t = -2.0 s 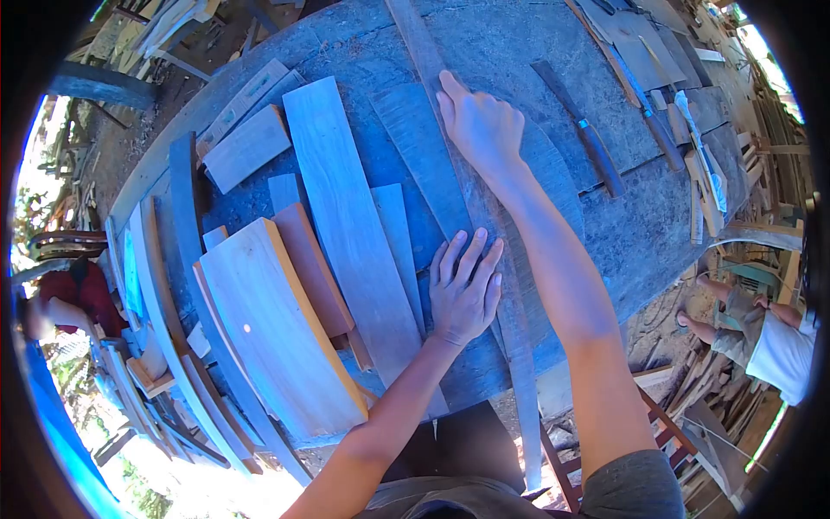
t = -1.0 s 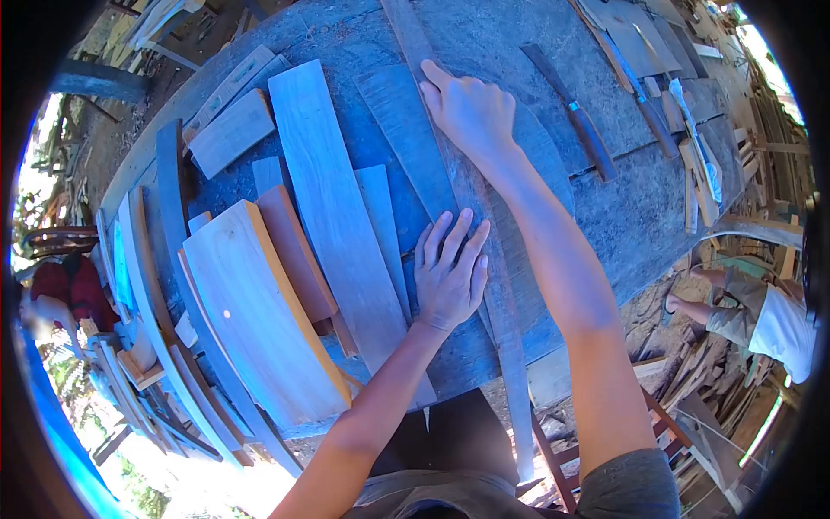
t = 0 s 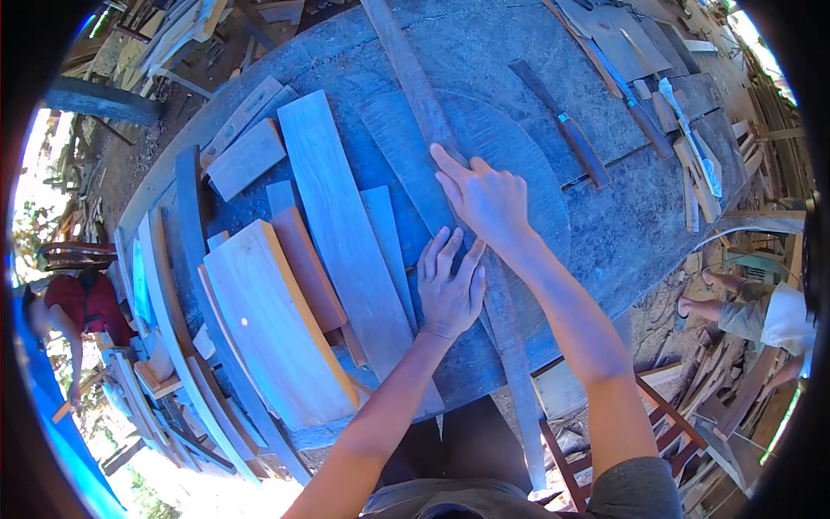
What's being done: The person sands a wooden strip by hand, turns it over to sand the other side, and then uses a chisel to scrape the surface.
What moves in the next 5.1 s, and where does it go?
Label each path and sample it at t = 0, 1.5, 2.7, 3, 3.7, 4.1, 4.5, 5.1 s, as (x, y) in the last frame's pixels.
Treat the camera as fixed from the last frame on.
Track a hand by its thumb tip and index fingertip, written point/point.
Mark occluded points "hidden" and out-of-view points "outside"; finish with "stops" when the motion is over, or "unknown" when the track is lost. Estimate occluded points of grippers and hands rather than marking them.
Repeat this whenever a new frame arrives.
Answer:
long narrow wooden strip: (464, 221) (466, 211) (464, 215) (463, 209) (462, 205) (464, 201) (474, 217) (501, 238)
dark sanding block: (454, 160) (443, 111) (459, 152) (470, 181) (482, 207) (474, 212) (562, 356) (552, 375)
left hand: (478, 267)/(476, 245) (479, 266)/(482, 237) (478, 266)/(481, 238) (478, 266)/(479, 237) (474, 265)/(472, 240) (483, 270)/(468, 237) (492, 279)/(492, 245) (497, 227)/(495, 194)
right hand: (443, 176)/(436, 145) (430, 125)/(431, 99) (451, 177)/(450, 147) (460, 196)/(461, 165) (467, 224)/(471, 196) (463, 227)/(465, 199) (554, 368)/(569, 341) (556, 375)/(558, 370)

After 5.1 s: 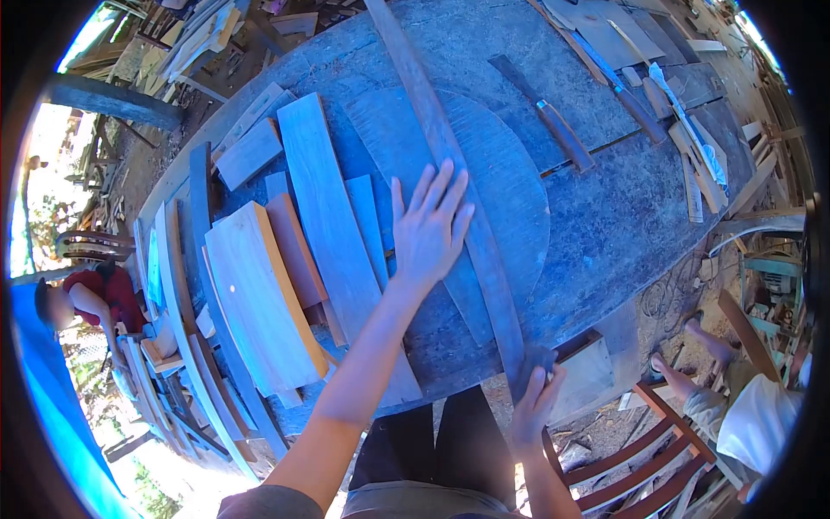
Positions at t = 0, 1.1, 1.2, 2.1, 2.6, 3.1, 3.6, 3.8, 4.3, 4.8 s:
long narrow wooden strip: (475, 221) (465, 182) (464, 183) (465, 175) (463, 179) (464, 180) (466, 186) (464, 182) (463, 177) (465, 183)
dark sanding block: (536, 368) (478, 175) (484, 177) (433, 80) (431, 85) (429, 90) (427, 96) (439, 122) (469, 177) (480, 181)
left hand: (469, 208)/(466, 177) (479, 272)/(490, 243) stops
right hand: (538, 368)/(543, 364) (466, 191)/(467, 153) (476, 198)/(474, 162) (419, 88)/(421, 71) (413, 87)/(410, 64) (417, 95)/(416, 75) (418, 110)/(414, 85) (434, 139)/(427, 115) (462, 195)/(455, 165) (467, 190)/(464, 159)

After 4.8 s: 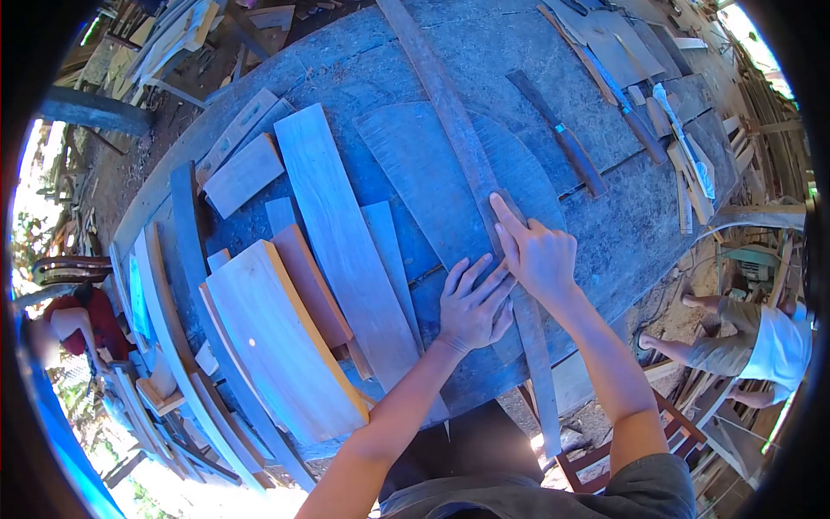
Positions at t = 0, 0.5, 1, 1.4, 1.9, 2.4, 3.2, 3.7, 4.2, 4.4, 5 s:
long narrow wooden strip: (490, 211) (487, 211) (493, 220) (493, 216) (495, 235) (492, 242) (492, 226) (497, 240) (497, 231) (493, 223) (490, 217)
dark sanding block: (510, 213) (493, 183) (476, 148) (462, 116) (478, 158) (483, 170) (502, 190) (489, 173) (470, 138) (466, 128) (465, 130)
right hand: (495, 221)/(493, 189) (482, 194)/(480, 165) (468, 158)/(463, 134) (455, 128)/(453, 106) (468, 167)/(466, 137) (478, 194)/(475, 162) (495, 207)/(492, 176) (481, 188)/(476, 157) (462, 150)/(458, 125) (458, 143)/(456, 117) (457, 144)/(454, 123)

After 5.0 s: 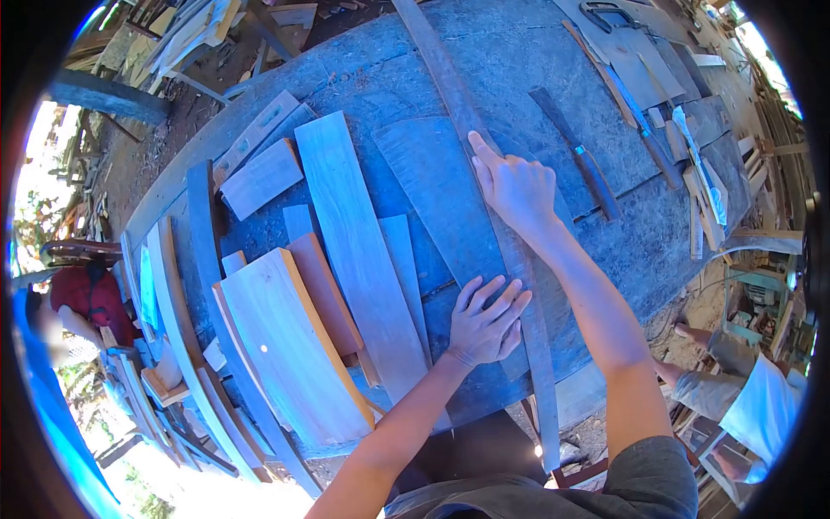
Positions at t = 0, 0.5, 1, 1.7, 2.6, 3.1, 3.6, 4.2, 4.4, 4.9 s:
long narrow wooden strip: (506, 236) (508, 236) (506, 226) (510, 263) (510, 244) (503, 251) (495, 222) (494, 239) (496, 243) (495, 234)
dark sanding block: (486, 148) (485, 148) (536, 250) (539, 426) (528, 384) (548, 326) (516, 265) (494, 161) stops
left hand: (512, 320)/(529, 293) (513, 321)/(528, 293) (512, 319)/(523, 293) (512, 317)/(524, 291) (520, 357)/(534, 330) (514, 350)/(529, 332) (512, 351)/(516, 339) (512, 353)/(529, 332) stops
right hand: (478, 162)/(475, 140) (478, 165)/(476, 141) (526, 268)/(526, 231) (531, 434)/(541, 427) (517, 394)/(530, 386) (544, 338)/(562, 313) (512, 285)/(524, 248) (485, 170)/(489, 144) (486, 178)/(491, 150) (480, 171)/(483, 143)

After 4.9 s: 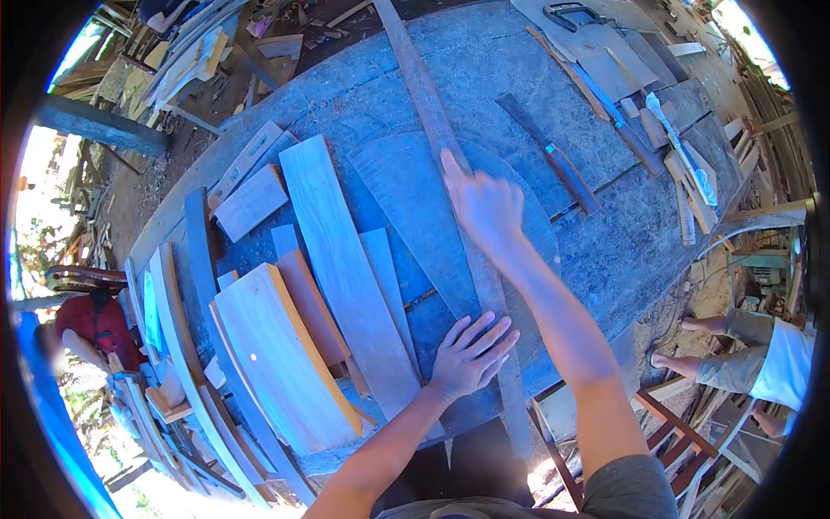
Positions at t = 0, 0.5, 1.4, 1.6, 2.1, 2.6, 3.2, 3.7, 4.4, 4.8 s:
dark sanding block: (456, 166) (464, 184) (449, 155) (476, 218) (474, 201) (477, 219) (486, 268) (485, 256) (475, 206) (487, 236)
right hand: (448, 179)/(449, 152) (459, 199)/(456, 169) (444, 172)/(443, 148) (472, 237)/(472, 210) (469, 220)/(468, 191) (472, 236)/(471, 205) (481, 285)/(480, 256) (478, 272)/(478, 241) (471, 220)/(472, 208) (484, 256)/(482, 230)

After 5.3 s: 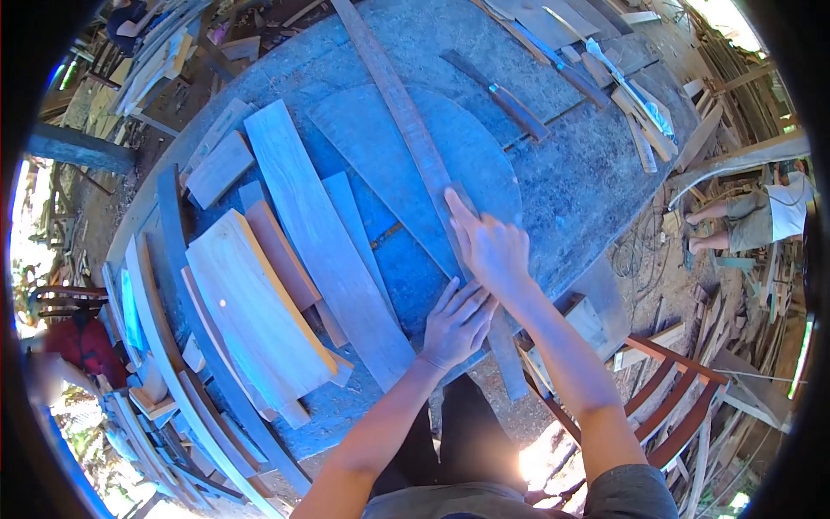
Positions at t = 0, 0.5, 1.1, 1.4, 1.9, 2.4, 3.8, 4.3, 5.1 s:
long narrow wooden strip: (441, 192) (442, 207) (441, 201) (437, 185) (440, 188) (436, 187) (437, 187) (458, 180) (467, 187)
dark sanding block: (459, 206) (434, 156) (451, 194) (447, 194) (451, 212) (442, 185) (484, 364) (475, 365) (474, 316)
left hand: (487, 315)/(494, 301) (488, 311)/(498, 294) (487, 307)/(496, 291) (486, 309)/(497, 294) (484, 313)/(495, 297) (488, 312)/(498, 293) (461, 306)/(448, 281) (461, 291)/(456, 274) (459, 304)/(464, 307)
right hand: (456, 224)/(453, 193) (426, 166)/(421, 139) (448, 208)/(443, 179) (445, 206)/(437, 176) (454, 229)/(441, 199) (439, 201)/(433, 175) (469, 375)/(489, 367) (454, 374)/(476, 368) (464, 335)/(470, 321)

